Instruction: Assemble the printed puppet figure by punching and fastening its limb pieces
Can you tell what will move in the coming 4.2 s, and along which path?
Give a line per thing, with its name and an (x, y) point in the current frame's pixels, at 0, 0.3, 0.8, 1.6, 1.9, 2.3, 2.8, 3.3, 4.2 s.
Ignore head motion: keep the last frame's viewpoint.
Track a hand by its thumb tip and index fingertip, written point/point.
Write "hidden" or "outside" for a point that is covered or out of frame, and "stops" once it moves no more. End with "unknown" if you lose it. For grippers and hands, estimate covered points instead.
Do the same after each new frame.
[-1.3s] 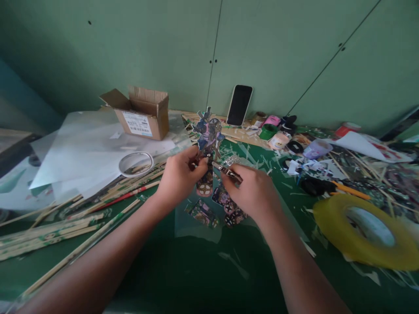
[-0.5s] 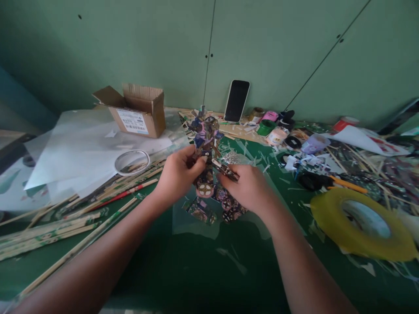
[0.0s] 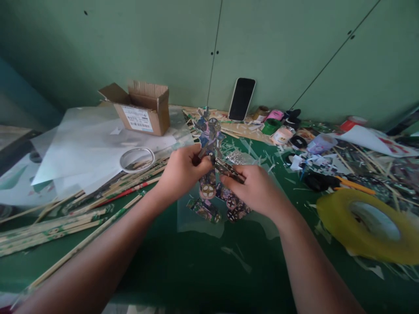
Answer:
printed puppet head and torso cutout: (209, 150) (211, 153) (213, 151) (210, 146) (223, 157) (226, 173) (218, 160) (217, 159) (215, 164)
metal hole punch pliers: (227, 169) (227, 171) (228, 167) (229, 164) (243, 150) (254, 151) (253, 150) (238, 164) (233, 166)
left hand: (206, 159)/(193, 165) (206, 163)/(194, 168) (211, 151)/(200, 166) (208, 151)/(202, 162) (206, 156)/(213, 153) (211, 153)/(223, 142) (221, 159)/(215, 166) (218, 158)/(209, 168) (214, 158)/(208, 169)
right hand: (219, 177)/(233, 189) (222, 178)/(234, 188) (220, 177)/(231, 188) (227, 170)/(236, 178) (234, 151)/(232, 168) (234, 155)/(236, 160) (239, 157)/(245, 170) (230, 168)/(238, 178) (224, 173)/(234, 182)

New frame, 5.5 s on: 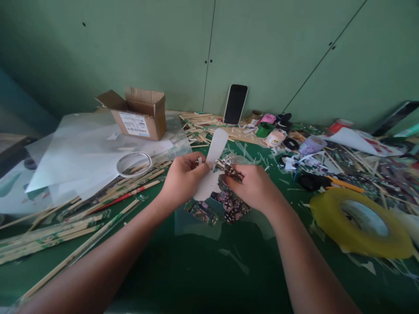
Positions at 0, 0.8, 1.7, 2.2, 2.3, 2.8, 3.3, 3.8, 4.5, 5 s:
printed puppet head and torso cutout: (211, 167) (211, 169) (213, 166) (208, 167) (208, 167) (208, 167) (211, 174) (206, 203) (216, 160) (216, 162)
metal hole punch pliers: (229, 170) (229, 171) (226, 167) (224, 170) (224, 171) (224, 170) (238, 162) (241, 165) (247, 151) (233, 159)
left hand: (215, 164)/(205, 172) (211, 166)/(204, 174) (210, 164)/(204, 172) (208, 167)/(201, 177) (208, 167)/(203, 175) (207, 167)/(204, 176) (212, 173)/(199, 182) (208, 188)/(210, 194) (227, 174)/(221, 173) (214, 162)/(209, 171)
right hand: (223, 176)/(232, 185) (225, 178)/(234, 186) (225, 173)/(227, 178) (226, 176)/(227, 179) (228, 176)/(227, 178) (225, 176)/(226, 179) (237, 165)/(240, 175) (225, 176)/(226, 178) (227, 158)/(230, 164) (218, 167)/(223, 177)

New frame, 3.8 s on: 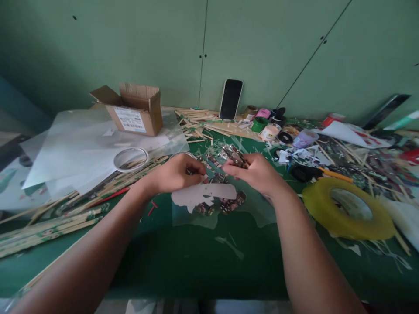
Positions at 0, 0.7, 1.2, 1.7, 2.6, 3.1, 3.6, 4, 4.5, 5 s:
printed puppet head and torso cutout: (202, 194) (210, 153) (210, 155) (199, 143) (200, 144) (203, 148) stops
metal hole punch pliers: (234, 157) (240, 142) (226, 150) (220, 164) (219, 164) stops
left hand: (203, 180)/(205, 186) (220, 164)/(215, 165) (208, 155)/(203, 163) (197, 144)/(190, 154) (200, 146)/(191, 156) (201, 153)/(189, 162) (202, 147)/(191, 158) (202, 149)/(192, 158) (204, 148)/(193, 158) (203, 148)/(197, 158)
right hand: (219, 168)/(221, 170) (221, 150)/(224, 157) (212, 159)/(218, 169) (217, 170)/(229, 178) (217, 170)/(227, 179) (215, 173)/(226, 180) stops

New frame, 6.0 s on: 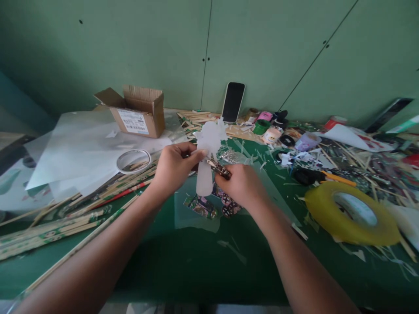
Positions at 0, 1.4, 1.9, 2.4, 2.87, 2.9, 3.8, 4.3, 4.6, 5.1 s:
printed puppet head and torso cutout: (209, 152) (210, 151) (210, 151) (197, 147) (210, 145) (213, 146) (222, 155) (223, 160) (247, 148) (256, 145)
metal hole punch pliers: (220, 169) (221, 168) (221, 167) (252, 160) (259, 173) stops
left hand: (207, 153)/(197, 162) (208, 161)/(198, 159) (205, 160)/(198, 158) (197, 148)/(188, 144) (207, 156)/(202, 156) (210, 159)/(205, 159) (222, 171)/(216, 162) (227, 174)/(221, 174) (197, 172)/(197, 163) (177, 163)/(181, 164)
right hand: (216, 176)/(227, 185) (219, 173)/(222, 180) (217, 171)/(221, 179) (250, 166)/(252, 166) (230, 153)/(225, 162) (226, 154)/(218, 161) (228, 150)/(229, 154) (226, 153)/(229, 155) (247, 145)/(256, 152) (256, 144)/(262, 148)

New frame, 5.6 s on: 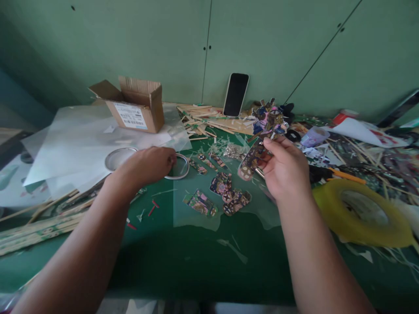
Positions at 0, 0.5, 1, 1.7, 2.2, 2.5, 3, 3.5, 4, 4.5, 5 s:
printed puppet head and torso cutout: (262, 140) (213, 158) (182, 129) (183, 132) (175, 130) (186, 145) (183, 145) (185, 147) (196, 161) hidden hidden
metal hole punch pliers: (260, 173) (260, 173) (260, 173) (260, 173) (260, 173) (260, 173) (260, 173) (260, 173) (257, 167) (256, 162) (248, 147)
small printed puppet arm piece: (207, 161) (207, 161) (207, 161) (211, 173) (211, 172) (208, 170) (209, 170) (213, 169) (232, 158) (229, 166) (216, 161)
left hand: (167, 161)/(172, 165) (221, 161)/(209, 165) (191, 135)/(188, 133) (192, 141)/(188, 137) (185, 139)/(180, 135) (190, 154)/(183, 142) (187, 151)/(181, 142) (188, 154)/(182, 141) (193, 167)/(190, 146) (216, 164)/(211, 176) (209, 153)/(211, 164)
right hand: (263, 138)/(269, 143) (224, 151)/(226, 160) (216, 166)/(215, 172) (215, 171)/(214, 172) (218, 171)/(215, 173) (214, 169)/(212, 172) (216, 168)/(213, 174) (219, 173)/(216, 177) (238, 151)/(235, 144) (248, 164)/(252, 155) (247, 160)/(240, 158)

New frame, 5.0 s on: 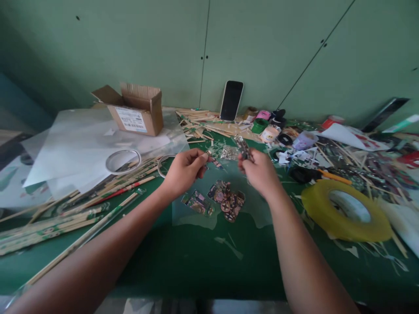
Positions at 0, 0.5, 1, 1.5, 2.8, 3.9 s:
metal hole punch pliers: (244, 150) (214, 162) (213, 165) (214, 164) stops
small printed puppet arm piece: (214, 160) (203, 159) (202, 159) (203, 159) (206, 158) (207, 158)
left hand: (207, 155)/(210, 165) (202, 155)/(199, 168) (199, 158)/(196, 171) (201, 156)/(200, 172) (206, 162)/(204, 174) (203, 158)/(202, 171)
right hand: (244, 162)/(237, 160) (209, 168)/(217, 177) (210, 171)/(217, 178) (209, 172)/(217, 180) (215, 169)/(223, 180) (214, 167)/(218, 175)

